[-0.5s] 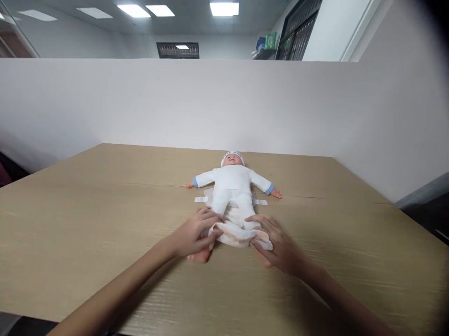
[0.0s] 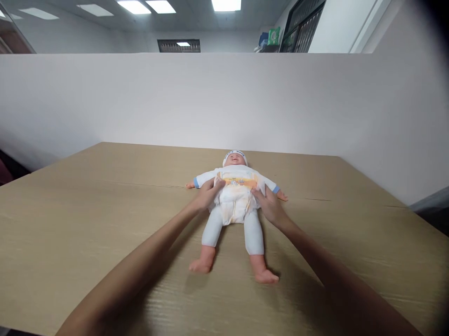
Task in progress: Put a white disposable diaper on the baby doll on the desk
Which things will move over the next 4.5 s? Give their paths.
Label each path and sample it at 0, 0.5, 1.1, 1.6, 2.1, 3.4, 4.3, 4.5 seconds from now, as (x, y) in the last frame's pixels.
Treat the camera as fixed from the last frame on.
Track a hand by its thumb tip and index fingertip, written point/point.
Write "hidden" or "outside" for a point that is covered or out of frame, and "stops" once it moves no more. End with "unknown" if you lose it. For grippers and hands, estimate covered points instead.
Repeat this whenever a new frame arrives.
white disposable diaper: (236, 199) (236, 200) (239, 222) (238, 224) (238, 224) (238, 222) (238, 222) (242, 226)
baby doll in white outfit: (236, 187) (236, 189) (239, 203) stops
left hand: (226, 180)/(228, 185) (227, 181)/(229, 186) (228, 197)/(233, 199) (221, 204)/(221, 205) (218, 202)/(225, 199) (222, 200)/(222, 193) (216, 193)/(218, 189) (249, 205)/(252, 204)
right hand: (252, 188)/(249, 182) (250, 187)/(246, 186) (256, 207)/(252, 202) (263, 202)/(255, 202) (264, 202)/(257, 204) (259, 204)/(256, 197) stops

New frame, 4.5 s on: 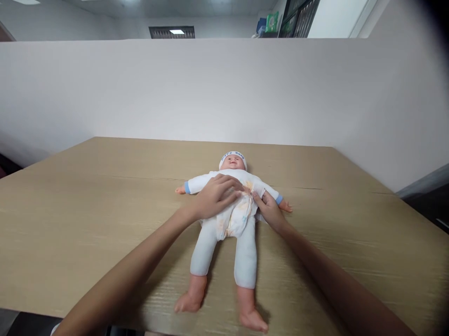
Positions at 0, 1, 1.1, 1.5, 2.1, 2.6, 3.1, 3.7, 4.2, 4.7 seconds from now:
white disposable diaper: (234, 214) (230, 220) stops
left hand: (239, 193)/(242, 192) (254, 210)/(253, 200) (254, 210)/(253, 200) (252, 210)/(254, 191) (253, 210)/(252, 194) (252, 210)/(254, 206) (253, 209)/(250, 194) (253, 209)/(254, 194) (251, 210)/(255, 204) (252, 209)/(253, 191)
right hand: (252, 192)/(248, 190) (263, 212)/(274, 222) (264, 209)/(274, 220) (259, 192)/(267, 202) (255, 192)/(265, 199) (257, 195)/(268, 201) (257, 194)/(262, 200) (250, 194)/(252, 202) unknown

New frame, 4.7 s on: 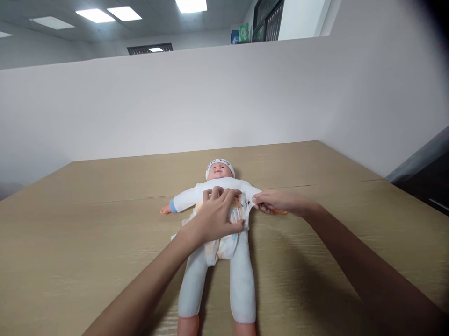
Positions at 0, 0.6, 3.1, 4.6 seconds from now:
left hand: (244, 222)/(242, 200) (243, 220)/(237, 207) (243, 220)/(239, 203) (186, 224)/(176, 235)
right hand: (252, 203)/(259, 210) (237, 201)/(243, 210) unknown

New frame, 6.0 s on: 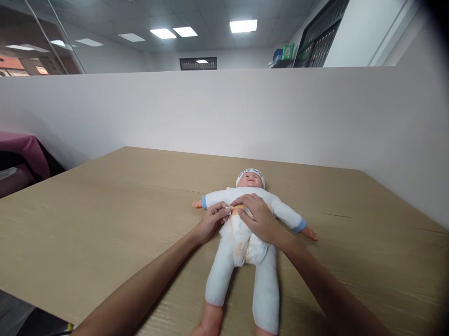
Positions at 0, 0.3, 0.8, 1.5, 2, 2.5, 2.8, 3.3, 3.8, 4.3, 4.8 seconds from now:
left hand: (230, 209)/(225, 216) (231, 209)/(227, 216) (232, 208)/(228, 216) (234, 208)/(229, 215) (237, 209)/(230, 212) (238, 210)/(231, 212) (233, 206)/(230, 212) (235, 213)/(231, 211) (230, 216)/(228, 216) (238, 269)/(233, 260) (242, 257)/(236, 263)
right hand: (240, 209)/(232, 208) (240, 209)/(232, 208) (240, 209)/(233, 208) (240, 210)/(233, 207) (240, 210)/(232, 207) (240, 209)/(231, 207) (242, 209)/(232, 207) (240, 208)/(238, 212) (253, 215)/(248, 214) (278, 302)/(268, 292) (253, 260)/(256, 263)

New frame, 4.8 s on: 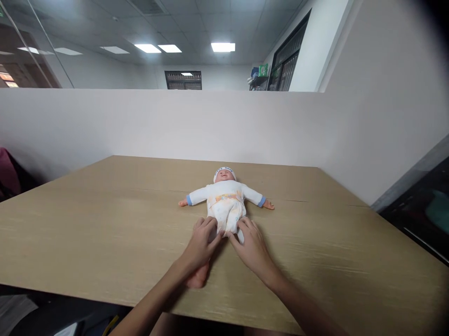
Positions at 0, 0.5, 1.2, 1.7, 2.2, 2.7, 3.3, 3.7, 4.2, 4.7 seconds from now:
left hand: (223, 231)/(219, 237) (222, 230)/(216, 227) (222, 229)/(216, 229) (215, 223)/(219, 224) (222, 226)/(220, 228) (220, 213)/(223, 214) (220, 213)/(221, 221) (221, 220)/(224, 215) (222, 241)/(225, 222) (223, 228)/(228, 221)
right hand: (231, 233)/(233, 235) (234, 230)/(241, 223) (236, 229)/(237, 226) (235, 225)/(239, 225) (234, 227)/(236, 231) (234, 216)/(231, 218) (233, 228)/(232, 224) (232, 238)/(234, 227) (234, 232)/(237, 231) (235, 230)/(233, 227)

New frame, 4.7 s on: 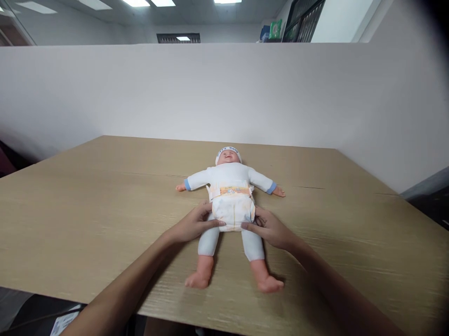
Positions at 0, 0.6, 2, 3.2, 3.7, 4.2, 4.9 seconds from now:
left hand: (226, 222)/(232, 213) (229, 238)/(229, 215) (228, 217)/(226, 222) (225, 238)/(226, 210) (219, 232)/(225, 215) (218, 226)/(226, 205) (220, 217)/(227, 206)
right hand: (241, 224)/(238, 219) (240, 221)/(236, 215) (236, 222)/(237, 215) (239, 235)/(236, 209) (244, 234)/(239, 216) (244, 233)/(237, 212) (249, 215)/(238, 209)

